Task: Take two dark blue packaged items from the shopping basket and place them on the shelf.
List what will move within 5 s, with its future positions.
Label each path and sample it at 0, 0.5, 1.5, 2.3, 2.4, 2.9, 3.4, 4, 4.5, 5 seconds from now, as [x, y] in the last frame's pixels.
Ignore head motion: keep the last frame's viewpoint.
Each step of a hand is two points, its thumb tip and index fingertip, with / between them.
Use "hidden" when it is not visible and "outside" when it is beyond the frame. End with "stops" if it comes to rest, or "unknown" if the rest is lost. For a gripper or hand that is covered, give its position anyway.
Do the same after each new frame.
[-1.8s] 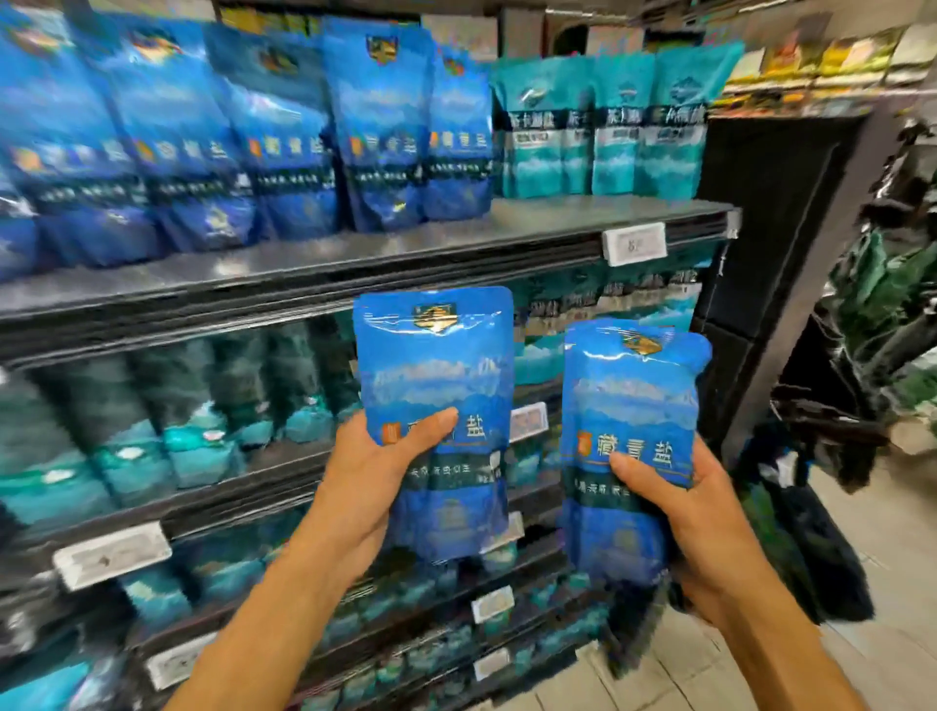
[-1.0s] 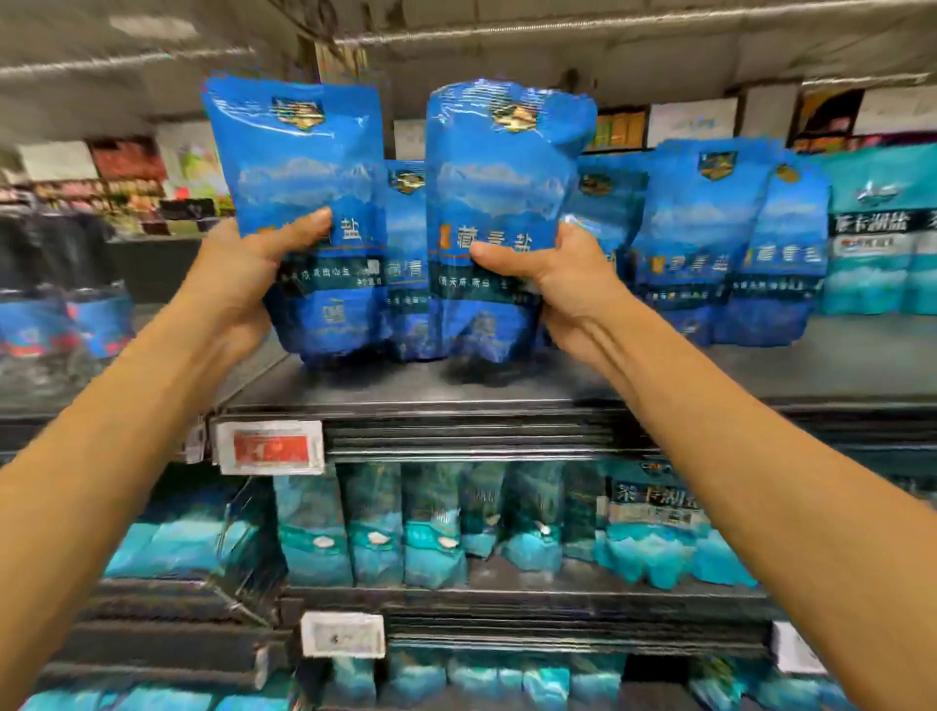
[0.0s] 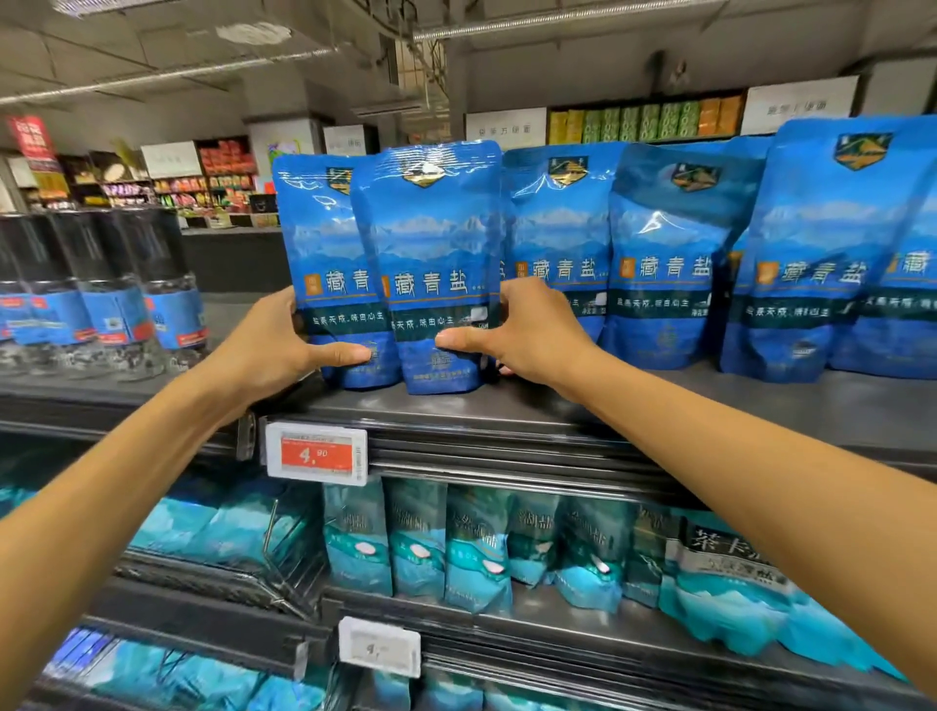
left hand: [370, 354]/[364, 304] [359, 325]/[320, 308] outside unknown
right hand: [431, 336]/[500, 331] [448, 332]/[506, 334] outside outside outside outside outside outside outside outside

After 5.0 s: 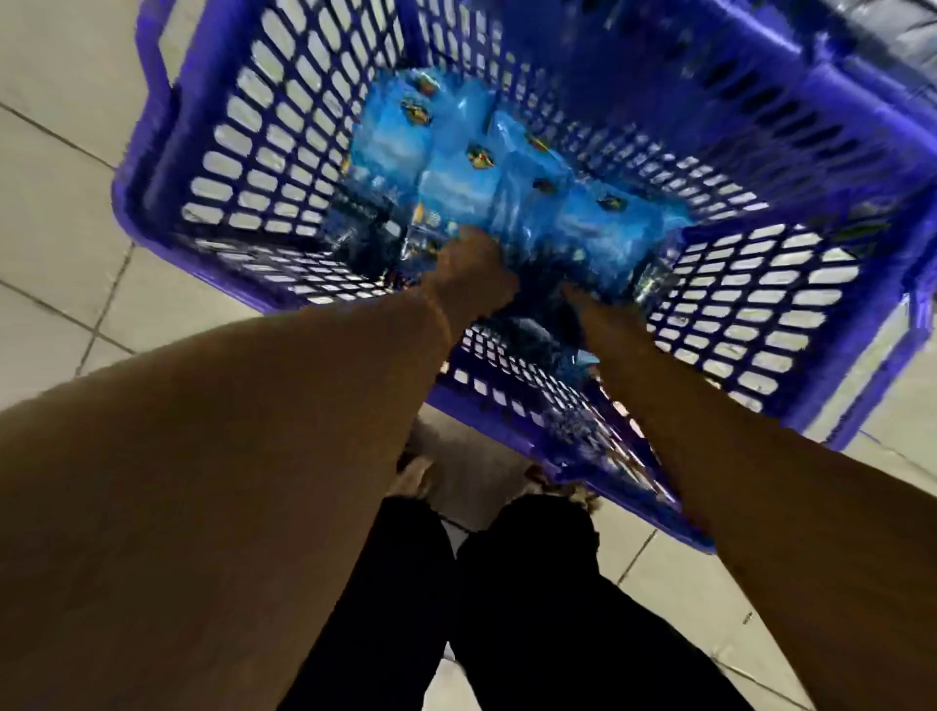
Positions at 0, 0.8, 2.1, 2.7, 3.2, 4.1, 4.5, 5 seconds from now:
dark blue salt pouch: [527, 220] [538, 259] hidden hidden hidden hidden hidden hidden
dark blue salt pouch: [597, 257] [625, 302] hidden hidden hidden hidden hidden hidden
left hand: [504, 283]/[476, 268] [541, 305]/[500, 292] unknown
right hand: [559, 287]/[570, 307] [594, 335]/[608, 321] unknown

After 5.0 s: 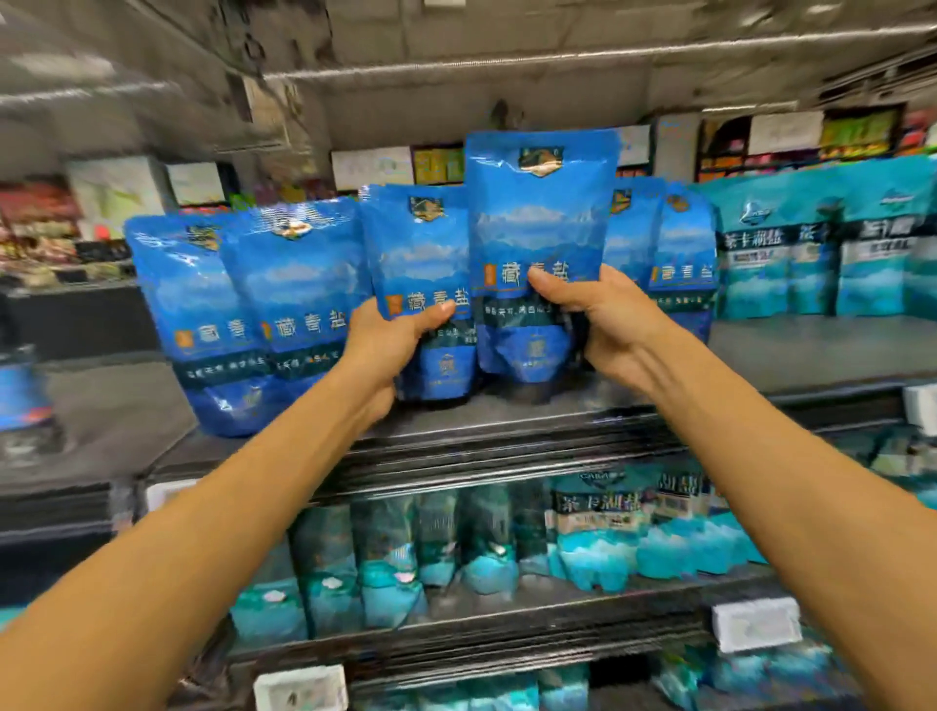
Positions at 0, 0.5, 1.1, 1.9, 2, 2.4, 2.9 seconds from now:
dark blue salt pouch: [537, 261] [516, 286] [512, 283] hidden hidden hidden hidden
left hand: [451, 310]/[442, 293] [447, 362]/[382, 349] [426, 346]/[391, 377] outside outside outside unknown
right hand: [525, 288]/[517, 274] [525, 340]/[532, 325] [515, 337]/[557, 370] outside outside outside unknown

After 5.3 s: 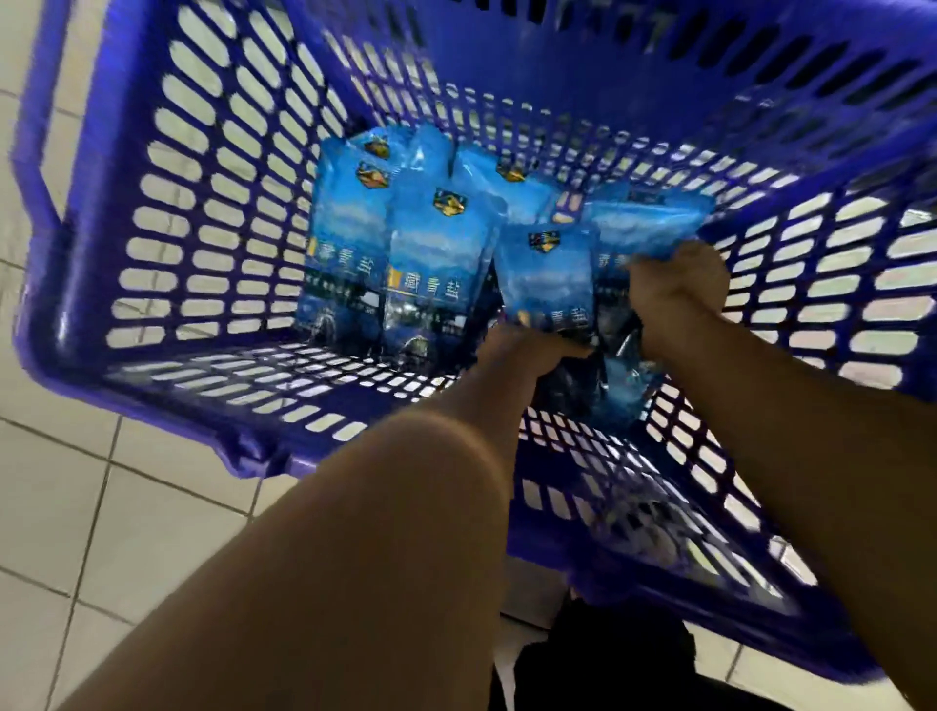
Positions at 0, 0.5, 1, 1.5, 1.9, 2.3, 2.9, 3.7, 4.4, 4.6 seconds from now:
dark blue salt pouch: [550, 301] [493, 250] hidden hidden hidden hidden hidden hidden hidden hidden
dark blue salt pouch: [632, 264] [717, 223] hidden hidden hidden hidden hidden hidden hidden hidden
left hand: [594, 350]/[550, 339] [525, 307]/[503, 300] unknown
right hand: [642, 248]/[665, 254] [740, 264]/[751, 273] unknown

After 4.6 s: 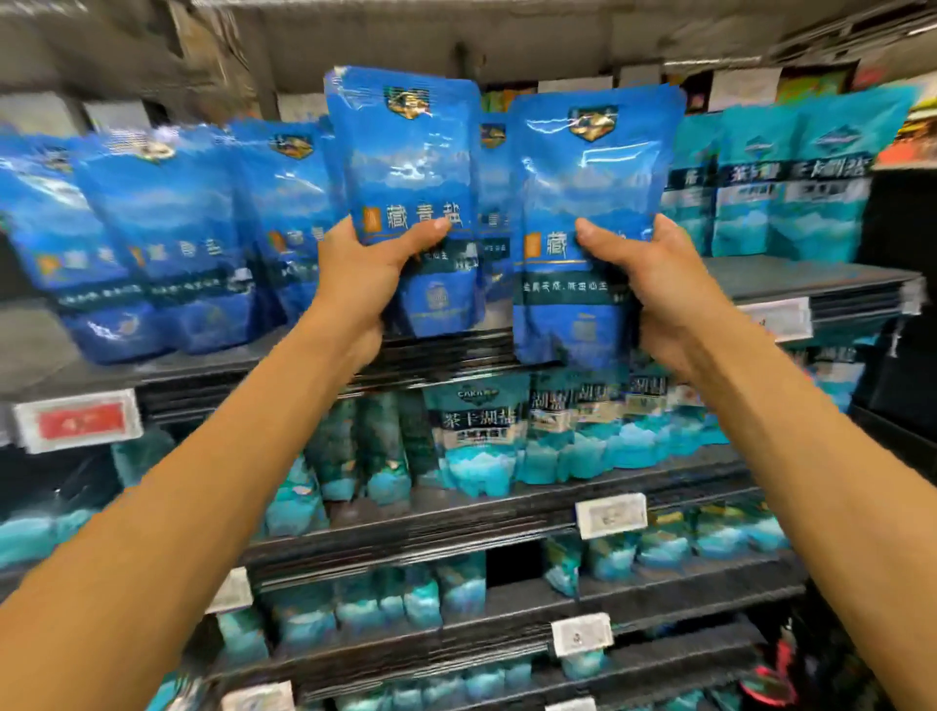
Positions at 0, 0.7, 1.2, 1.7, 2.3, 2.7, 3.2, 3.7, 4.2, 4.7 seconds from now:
dark blue salt pouch: [414, 202] [347, 217] [507, 212] [539, 206] [547, 206] [541, 205] [549, 215] [549, 215] hidden hidden
dark blue salt pouch: [589, 227] [452, 213] [599, 201] [623, 198] [635, 198] [618, 198] [621, 207] [621, 207] hidden hidden
left hand: [442, 231]/[425, 224] [380, 243]/[368, 232] [534, 228]/[504, 235] [565, 250]/[516, 237] [555, 257]/[520, 272] [553, 252]/[513, 264] [517, 220]/[493, 244] [367, 527]/[384, 550] outside outside
right hand: [570, 235]/[569, 218] [446, 220]/[444, 208] [594, 218]/[586, 199] [616, 249]/[607, 219] [630, 244]/[624, 216] [615, 242]/[608, 223] [638, 245]/[658, 234] [491, 500]/[497, 516] outside outside

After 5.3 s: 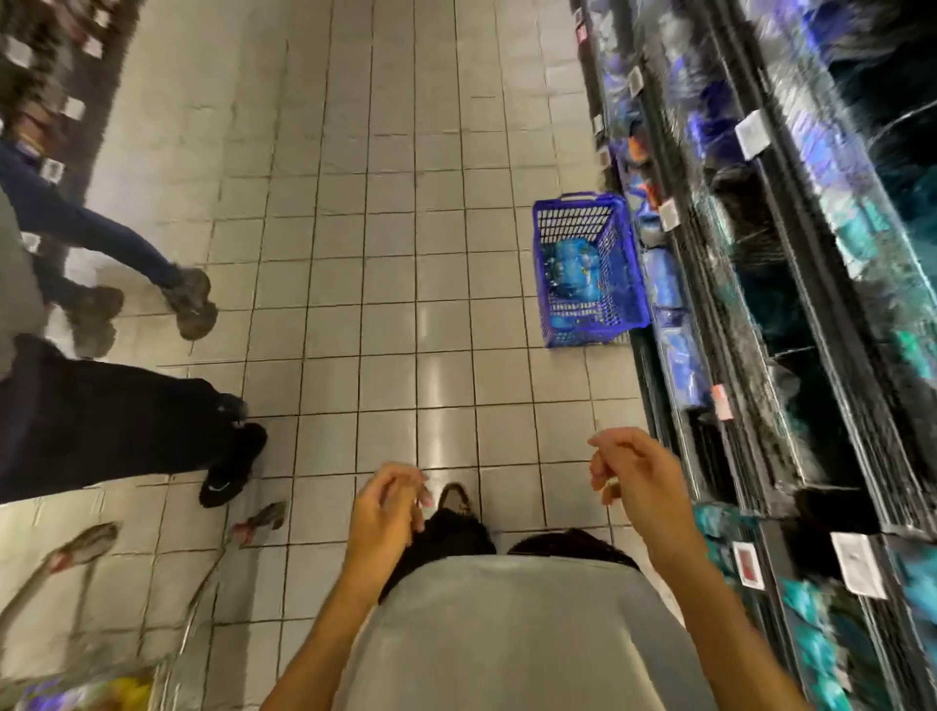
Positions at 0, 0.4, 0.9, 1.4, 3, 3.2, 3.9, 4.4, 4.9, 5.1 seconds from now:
dark blue salt pouch: hidden hidden hidden hidden [567, 252] [565, 257] [563, 250] [567, 171] [613, 91] [639, 98]
dark blue salt pouch: hidden hidden hidden hidden [567, 279] [566, 282] [566, 274] [576, 224] [595, 155] [593, 148]
left hand: [412, 478]/[426, 487] [451, 260]/[462, 270] [456, 154]/[470, 156] [506, 43]/[509, 56] [556, 265]/[555, 246] [554, 267]/[556, 248] [556, 255]/[557, 258] [560, 168]/[561, 184] [590, 82]/[598, 111] [614, 78]/[624, 120]
right hand: [600, 447]/[588, 449] [660, 379]/[649, 382] [600, 143]/[597, 150] [592, 74]/[584, 75] [554, 270]/[554, 291] [556, 268]/[556, 295] [563, 274]/[569, 276] [568, 214]/[574, 227] [576, 140]/[592, 153] [583, 132]/[593, 147]

